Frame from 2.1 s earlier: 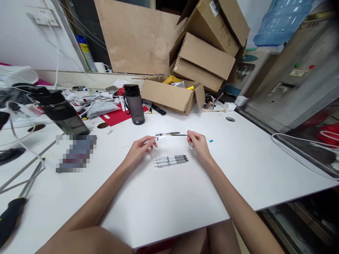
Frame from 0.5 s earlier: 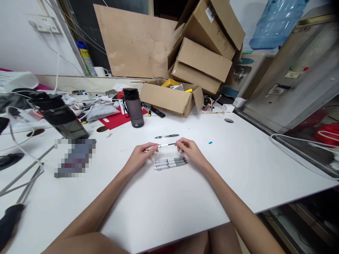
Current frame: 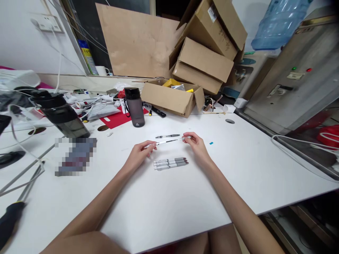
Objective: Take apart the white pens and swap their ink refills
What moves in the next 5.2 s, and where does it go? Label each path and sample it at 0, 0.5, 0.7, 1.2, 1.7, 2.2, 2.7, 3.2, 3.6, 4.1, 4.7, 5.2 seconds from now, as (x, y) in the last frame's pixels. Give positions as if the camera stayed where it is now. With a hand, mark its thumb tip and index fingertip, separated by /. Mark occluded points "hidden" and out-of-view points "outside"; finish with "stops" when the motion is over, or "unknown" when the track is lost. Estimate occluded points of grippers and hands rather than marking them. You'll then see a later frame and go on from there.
white pen with grey grip: (157, 144) (159, 144) (165, 146) (165, 147) (166, 148) (165, 147) (166, 147) (166, 148) (166, 148) (167, 149) (159, 147) (172, 145)
left hand: (156, 144)/(158, 147) (158, 145)/(160, 148) (160, 147)/(162, 149) (161, 148)/(163, 149) (161, 148)/(163, 149) (161, 147)/(162, 150) (161, 148)/(163, 150) (161, 148)/(162, 151) (161, 148)/(163, 152) (162, 149)/(164, 151) (161, 145)/(163, 153) (164, 149)/(169, 155)
right hand: (185, 138)/(184, 135) (180, 140)/(180, 139) (176, 144)/(175, 143) (175, 145)/(174, 145) (178, 144)/(174, 144) (179, 144)/(176, 145) (178, 144)/(175, 144) (178, 145)/(174, 145) (178, 145)/(174, 145) (177, 144)/(172, 148) (171, 147)/(166, 146) (183, 136)/(178, 139)

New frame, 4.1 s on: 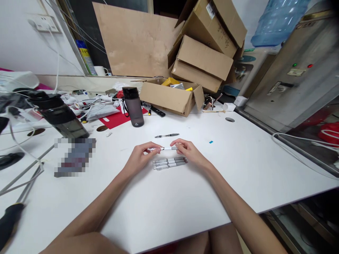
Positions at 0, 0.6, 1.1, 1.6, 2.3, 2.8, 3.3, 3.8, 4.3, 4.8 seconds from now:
white pen with grey grip: (166, 148) (158, 146) (171, 144) (189, 142) (191, 140) (191, 141) (188, 139) (164, 151) (167, 141) (168, 157)
left hand: (161, 149)/(163, 151) (160, 145)/(162, 153) (163, 148)/(168, 155) (157, 144)/(164, 152) (156, 144)/(162, 152) (156, 144)/(162, 152) (160, 147)/(163, 146) (165, 151)/(164, 151) (154, 141)/(154, 143) (156, 158)/(158, 158)
right hand: (176, 144)/(171, 148) (170, 147)/(165, 145) (181, 135)/(177, 138) (201, 128)/(202, 134) (204, 127)/(203, 129) (204, 128)/(204, 128) (190, 133)/(189, 130) (166, 152)/(163, 150) (180, 139)/(178, 140) (179, 153)/(179, 155)

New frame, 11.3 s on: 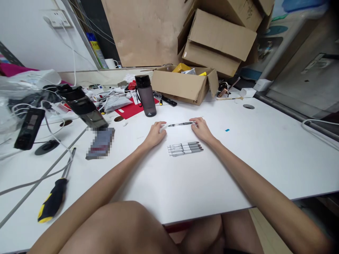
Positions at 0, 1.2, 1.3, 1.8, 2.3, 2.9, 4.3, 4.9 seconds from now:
clear pen with black grip: (180, 124) (177, 131) (177, 132) (176, 132) (175, 132) (176, 132) (172, 131) (168, 130)
left hand: (165, 131)/(168, 125) (172, 135)/(172, 135) (171, 135)/(172, 135) (168, 133)/(167, 141) (168, 133)/(169, 141) (168, 132)/(169, 141) (167, 129)/(168, 142) (164, 129)/(167, 141)
right hand: (193, 125)/(189, 122) (188, 129)/(190, 137) (188, 129)/(190, 137) (186, 129)/(187, 137) (184, 131)/(182, 133) (183, 133)/(181, 132) (188, 123)/(187, 119) (196, 118)/(194, 116)

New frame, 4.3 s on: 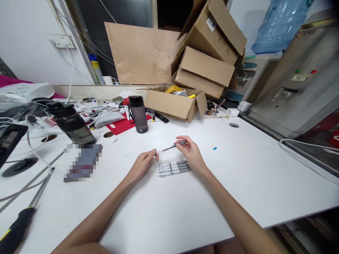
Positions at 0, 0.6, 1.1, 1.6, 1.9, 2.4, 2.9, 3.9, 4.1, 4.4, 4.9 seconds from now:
black ink refill with yellow end: (167, 149) (170, 146) (171, 148) (168, 150) (168, 150) (175, 144) (176, 141) (173, 141) (176, 142) (178, 141) (175, 142)
right hand: (177, 144)/(177, 140) (185, 139)/(183, 136) (185, 143)/(183, 146) (178, 145)/(179, 153) (176, 146)/(178, 153) (184, 140)/(185, 148) (184, 141)/(183, 141) (183, 140)/(182, 144) (186, 137)/(185, 146) (187, 136)/(186, 147) (184, 141)/(182, 142)

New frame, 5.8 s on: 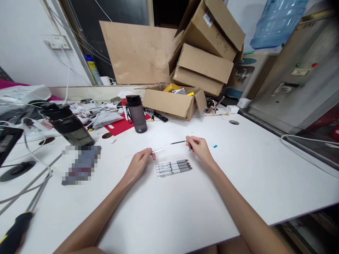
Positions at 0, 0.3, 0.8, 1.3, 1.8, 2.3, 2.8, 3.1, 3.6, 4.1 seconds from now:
black ink refill with yellow end: (178, 143) (179, 142) (174, 140) (176, 140) (179, 141) (176, 141) (170, 147) (168, 151) (167, 145) (169, 146)
right hand: (186, 136)/(187, 146) (187, 135)/(188, 146) (183, 140)/(183, 141) (184, 139)/(184, 142) (188, 135)/(190, 146) (184, 140)/(183, 141) (178, 145)/(177, 146) (176, 146)/(175, 152) (183, 138)/(182, 138) (181, 140)/(181, 140)

